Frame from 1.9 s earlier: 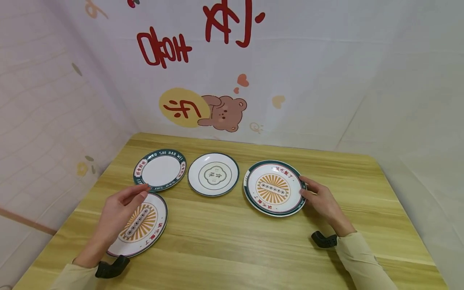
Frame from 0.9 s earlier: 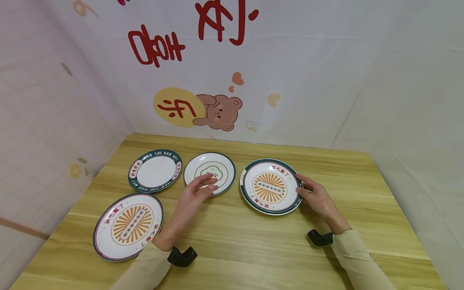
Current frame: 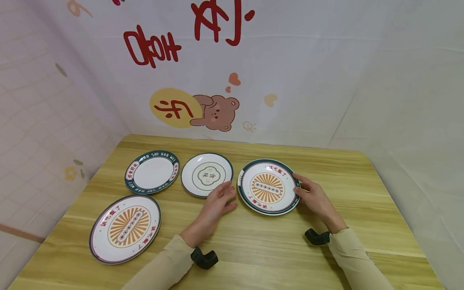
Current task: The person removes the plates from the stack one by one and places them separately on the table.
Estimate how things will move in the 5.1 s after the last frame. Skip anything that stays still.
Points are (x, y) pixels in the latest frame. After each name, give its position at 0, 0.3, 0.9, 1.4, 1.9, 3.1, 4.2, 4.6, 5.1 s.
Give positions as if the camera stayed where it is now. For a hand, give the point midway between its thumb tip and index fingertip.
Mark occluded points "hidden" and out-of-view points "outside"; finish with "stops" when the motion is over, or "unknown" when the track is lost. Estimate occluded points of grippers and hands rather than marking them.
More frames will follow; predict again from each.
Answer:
white plate with orange sunburst: (268, 187) (268, 187) (265, 189) (264, 192) (263, 192) (258, 198) (245, 209) (239, 210) (233, 212)
left hand: (233, 188) (236, 190) (239, 189) (240, 191) (240, 192) (231, 193) (217, 198) (210, 198) (203, 200)

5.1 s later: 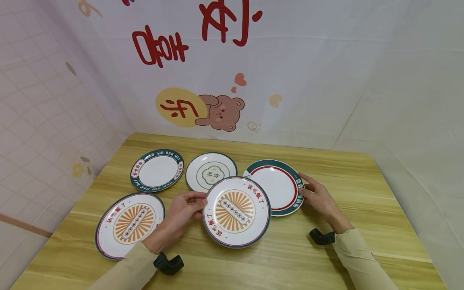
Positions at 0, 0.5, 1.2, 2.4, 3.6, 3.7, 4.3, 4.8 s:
white plate with orange sunburst: (236, 212) (229, 217) (216, 221) (206, 229) stops
left hand: (207, 200) (200, 203) (189, 207) (179, 212) (180, 214) (180, 215) (180, 208) (208, 195)

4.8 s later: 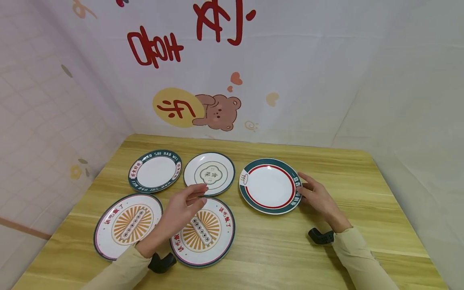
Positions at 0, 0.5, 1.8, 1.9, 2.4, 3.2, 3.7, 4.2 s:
teal-rimmed plate with red ring: (270, 186) (270, 186) (270, 186) (270, 185) (270, 185) (271, 186) (276, 184) (281, 184)
left hand: (206, 194) (226, 188) (244, 188) stops
right hand: (299, 180) (301, 183) (300, 183) (300, 183) (300, 182) (301, 184) (306, 182) (314, 182)

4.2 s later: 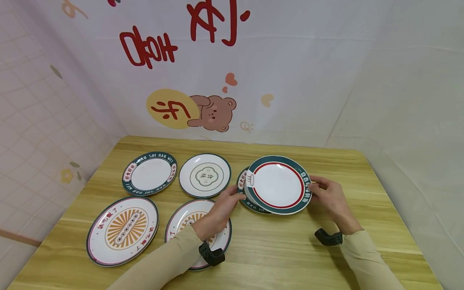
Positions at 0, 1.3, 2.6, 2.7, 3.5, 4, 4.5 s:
teal-rimmed plate with red ring: (278, 184) (302, 183) (326, 182) (327, 182) (332, 188) stops
right hand: (310, 182) (335, 181) (357, 184) (358, 185) (365, 189) (366, 188) (357, 183)

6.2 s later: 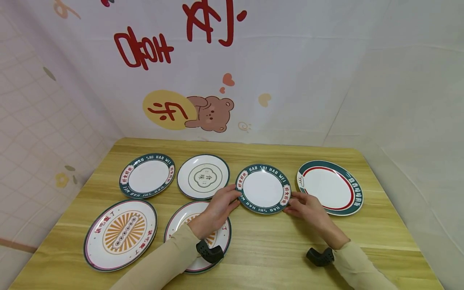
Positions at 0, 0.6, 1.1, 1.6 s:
left hand: (239, 189) (240, 189) (228, 188) (211, 187)

